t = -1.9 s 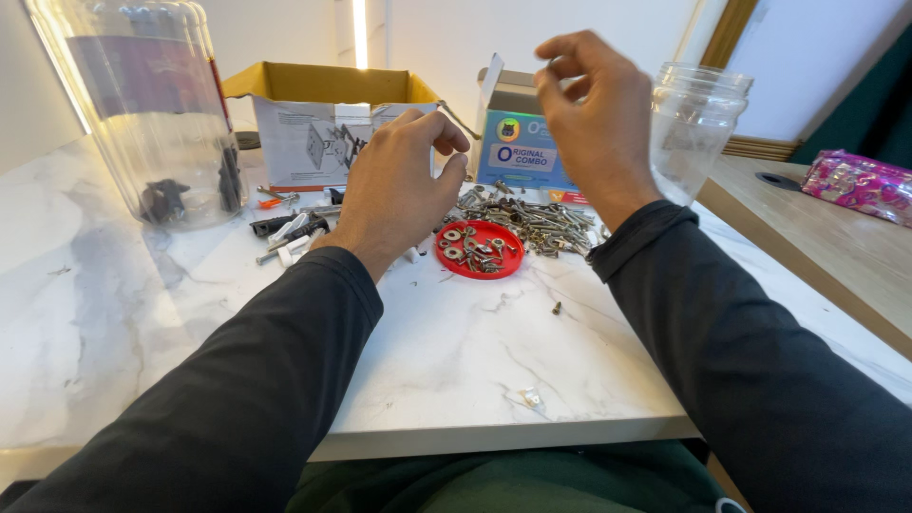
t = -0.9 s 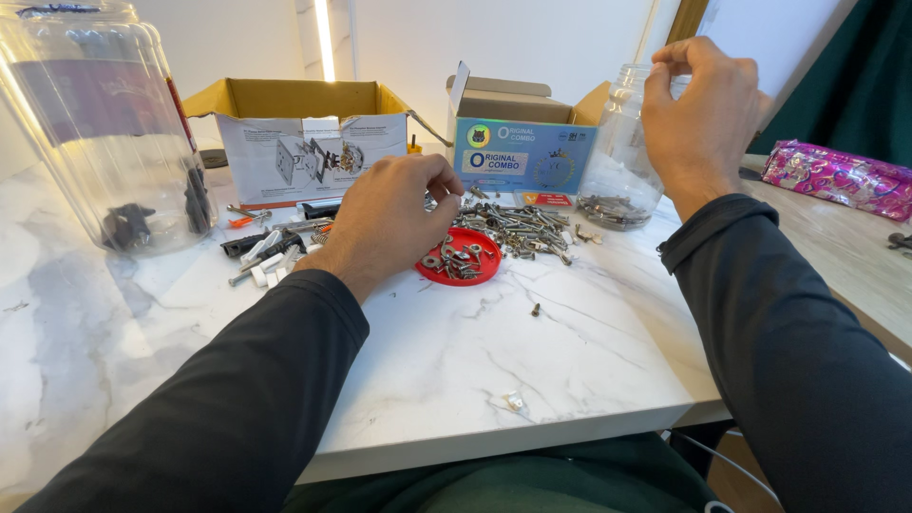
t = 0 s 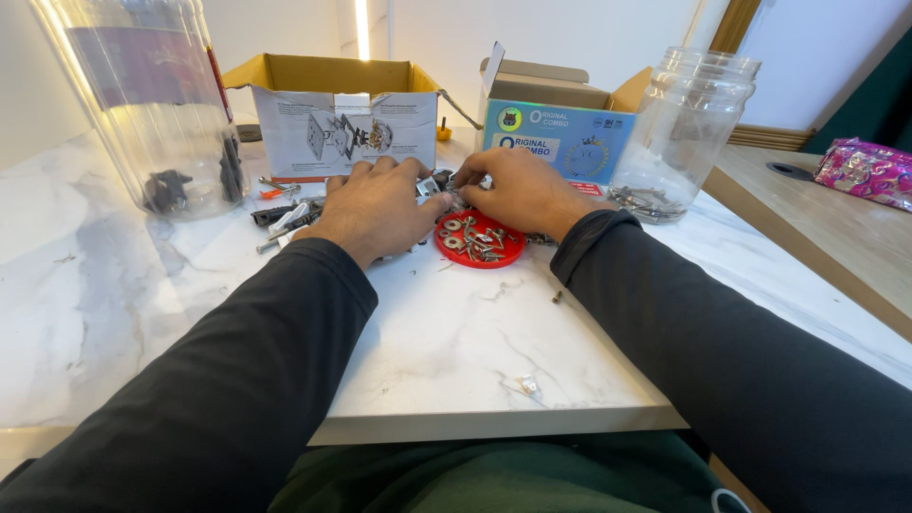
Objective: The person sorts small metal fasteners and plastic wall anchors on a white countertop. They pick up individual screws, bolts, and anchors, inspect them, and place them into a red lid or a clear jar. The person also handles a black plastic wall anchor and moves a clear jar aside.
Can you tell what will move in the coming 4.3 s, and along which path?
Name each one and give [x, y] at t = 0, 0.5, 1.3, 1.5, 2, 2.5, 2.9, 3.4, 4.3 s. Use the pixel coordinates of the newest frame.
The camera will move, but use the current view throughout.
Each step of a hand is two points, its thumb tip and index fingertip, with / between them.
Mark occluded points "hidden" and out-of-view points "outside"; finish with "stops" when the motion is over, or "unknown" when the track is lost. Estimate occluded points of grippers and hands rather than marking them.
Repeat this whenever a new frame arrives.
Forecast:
short silver bolt: [486, 181] [474, 186] [477, 184] [481, 183] [478, 172] [475, 161] [472, 151] [451, 146] [451, 143]
left hand: [450, 202]/[422, 172] [440, 219]/[388, 175] [442, 204]/[411, 182] [410, 173]/[374, 153] [392, 194]/[395, 189] [422, 171]/[413, 164] [481, 165]/[472, 150] [443, 130]/[443, 133] [459, 163]/[452, 141]
right hand: [468, 193]/[460, 186] [450, 195]/[453, 189] [464, 195]/[451, 189] [473, 194]/[454, 189] [482, 192]/[459, 182] [485, 150]/[491, 120] [491, 133]/[498, 109] [463, 146]/[463, 129] [461, 145]/[463, 137]

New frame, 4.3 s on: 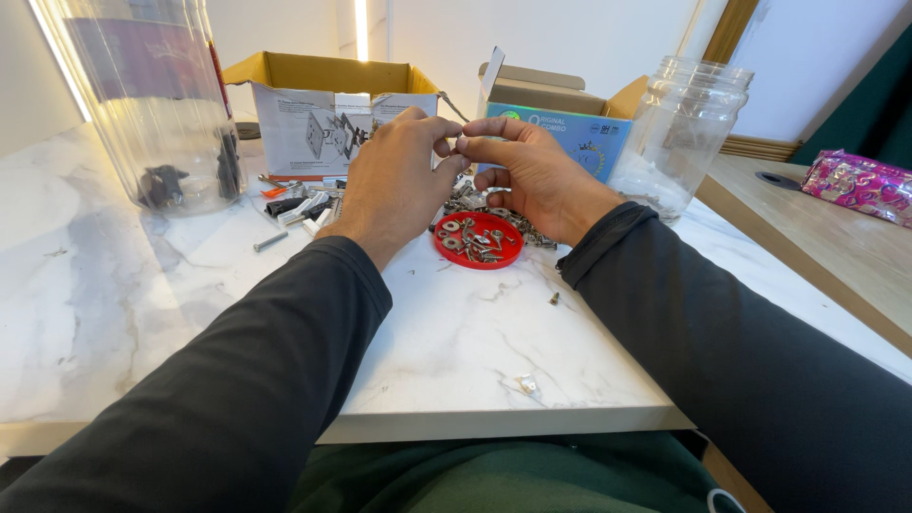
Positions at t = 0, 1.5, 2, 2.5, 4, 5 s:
left hand: [462, 162]/[455, 141] [441, 171]/[450, 164] [429, 172]/[413, 158] [458, 192]/[427, 181] [463, 182]/[443, 194] [465, 182]/[444, 197]
right hand: [464, 145]/[466, 137] [680, 80]/[711, 52] [592, 33]/[592, 19] [523, 109]/[518, 108] [466, 179]/[458, 166] [473, 187]/[470, 171]

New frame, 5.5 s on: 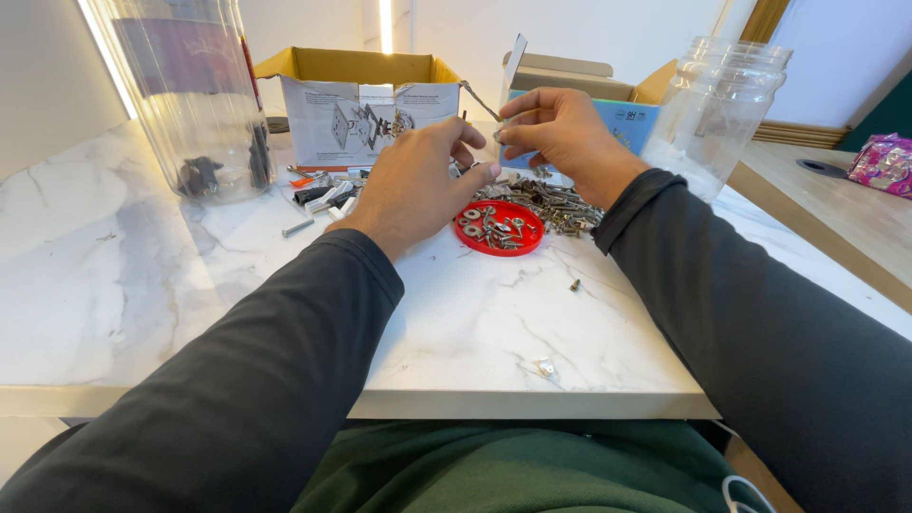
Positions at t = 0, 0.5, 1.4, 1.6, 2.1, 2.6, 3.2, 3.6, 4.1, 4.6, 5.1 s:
thin metal screw: [500, 148] [486, 148] [587, 116] hidden hidden hidden hidden hidden hidden hidden hidden
left hand: [496, 169]/[475, 147] [487, 167]/[487, 151] [507, 208]/[509, 203] [508, 210]/[511, 206] [507, 188]/[502, 186] [532, 201]/[502, 206] [550, 247]/[520, 181] [504, 165]/[488, 142] [501, 167]/[501, 149] [502, 205]/[521, 196] [499, 214]/[508, 208]
right hand: [505, 138]/[503, 123] [495, 151]/[491, 139] [559, 126]/[560, 126] [561, 140]/[559, 138] [520, 174]/[514, 173] [519, 174]/[518, 173] [513, 168]/[522, 168] [494, 148]/[495, 154] [540, 135]/[534, 136] [533, 201]/[531, 201] [529, 203]/[519, 196]

